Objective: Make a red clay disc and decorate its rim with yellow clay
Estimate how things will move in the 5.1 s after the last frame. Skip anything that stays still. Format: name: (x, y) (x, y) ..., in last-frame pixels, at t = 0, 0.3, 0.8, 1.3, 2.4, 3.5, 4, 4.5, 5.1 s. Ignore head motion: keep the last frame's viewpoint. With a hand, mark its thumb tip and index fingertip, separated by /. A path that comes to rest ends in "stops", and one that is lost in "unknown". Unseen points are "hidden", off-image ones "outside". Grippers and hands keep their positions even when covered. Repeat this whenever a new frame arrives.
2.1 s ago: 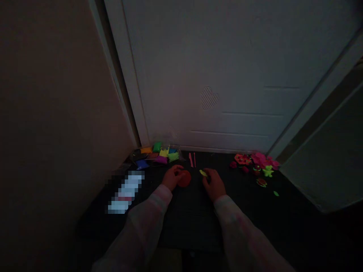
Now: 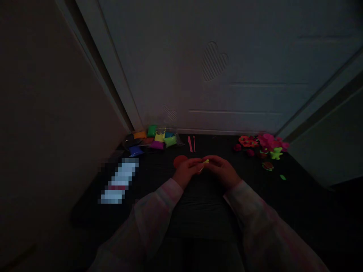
yellow clay lump: (204, 164) (205, 166) (205, 174) (189, 173) hidden hidden (200, 156) hidden hidden
thin yellow clay strip: hidden hidden (233, 149) (220, 154) (226, 151) hidden hidden hidden (228, 148)
left hand: (203, 165)/(203, 161) (204, 168)/(201, 165) (205, 174)/(204, 172) (197, 160)/(193, 174) (192, 150)/(189, 166) (208, 153)/(204, 155) (210, 155)/(208, 158) (203, 153)/(206, 152) (204, 157)/(208, 151)
right hand: (205, 165)/(204, 160) (202, 170)/(200, 165) (225, 151)/(225, 148) (217, 154)/(216, 150) (228, 148)/(227, 149) (225, 148)/(224, 151) (225, 149)/(223, 151) (226, 149)/(223, 148) (227, 148)/(226, 149)

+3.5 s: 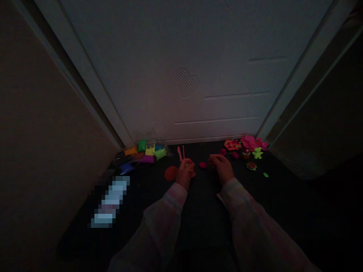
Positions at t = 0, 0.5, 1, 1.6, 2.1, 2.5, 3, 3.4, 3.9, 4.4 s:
thin yellow clay strip: hidden hidden hidden (213, 155) (210, 171) (207, 185) hidden hidden hidden (199, 197)
left hand: (194, 162)/(192, 164) (197, 163)/(195, 167) (191, 162)/(194, 161) (193, 166)/(197, 159) (197, 165)/(195, 157) (194, 167)/(197, 158) (183, 173)/(188, 167) (165, 169)/(169, 163) stops
right hand: (210, 155)/(210, 158) (210, 156)/(210, 158) (211, 156)/(210, 155) (211, 155)/(212, 155) (210, 163)/(212, 162) (205, 187)/(204, 183) (202, 204)/(195, 192) (200, 215)/(196, 192) (200, 220)/(193, 196) (205, 184)/(202, 172)

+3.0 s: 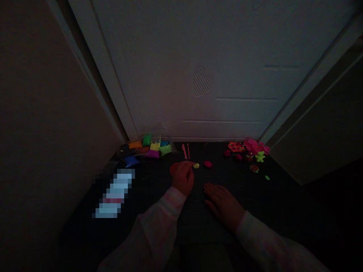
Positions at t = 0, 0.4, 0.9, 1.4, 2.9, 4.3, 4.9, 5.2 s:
left hand: (191, 170)/(196, 164) (172, 164)/(176, 159) (173, 164)/(176, 160) (173, 164)/(176, 160) (169, 162)/(172, 158) (165, 160)/(166, 157) stops
right hand: (207, 201)/(201, 190) (206, 212)/(201, 189) (205, 216)/(198, 193) (212, 182)/(209, 170) (189, 180)/(191, 182) (184, 184)/(185, 185) (182, 187)/(184, 188) (183, 179)/(184, 180)

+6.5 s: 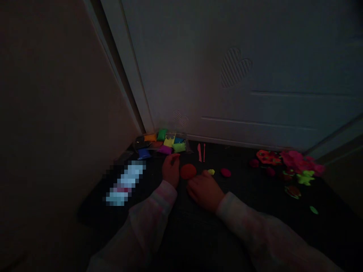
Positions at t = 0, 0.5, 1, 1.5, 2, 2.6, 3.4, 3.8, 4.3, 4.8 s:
right hand: (188, 190)/(191, 191) (203, 173)/(208, 182) unknown

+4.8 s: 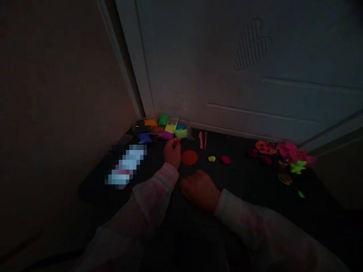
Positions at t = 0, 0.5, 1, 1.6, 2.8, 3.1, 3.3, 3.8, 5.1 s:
red clay disc: (189, 157) (189, 157) (189, 157) (189, 157) (189, 157) (189, 157) (189, 157) (189, 155) (194, 166)
thin yellow clay strip: hidden (202, 187) hidden hidden hidden (202, 182) (204, 181) (208, 169) (196, 151)
left hand: (178, 143)/(181, 140) (178, 143)/(181, 140) (178, 143)/(180, 140) (178, 143)/(180, 140) (178, 143)/(180, 140) (185, 152)/(187, 147) (197, 182)/(201, 172) (187, 158)/(189, 150) (191, 153)/(190, 151)
right hand: (185, 181)/(188, 182) (187, 175)/(189, 177) (184, 180)/(187, 181) (182, 180)/(185, 182) (181, 178)/(183, 180) (209, 162)/(207, 163) (207, 186)/(205, 181) (211, 172)/(207, 171) (201, 154)/(199, 153)

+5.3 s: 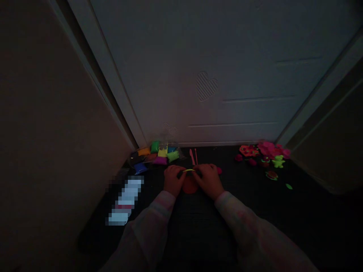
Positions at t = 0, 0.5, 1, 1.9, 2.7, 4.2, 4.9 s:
thin yellow clay strip: (189, 170) (190, 170) (189, 171) (194, 170) (213, 206) (213, 206) hidden
left hand: (186, 173)/(185, 171) (187, 173)/(188, 169) (185, 172)/(186, 169) (187, 175)/(186, 167) (187, 176)/(189, 171) (186, 170)/(184, 163) (183, 169)/(184, 164)
right hand: (193, 173)/(193, 170) (191, 172)/(190, 169) (192, 173)/(189, 170) (197, 173)/(195, 171) (216, 192)/(216, 194) (203, 178)/(209, 187) (194, 196)/(199, 199)

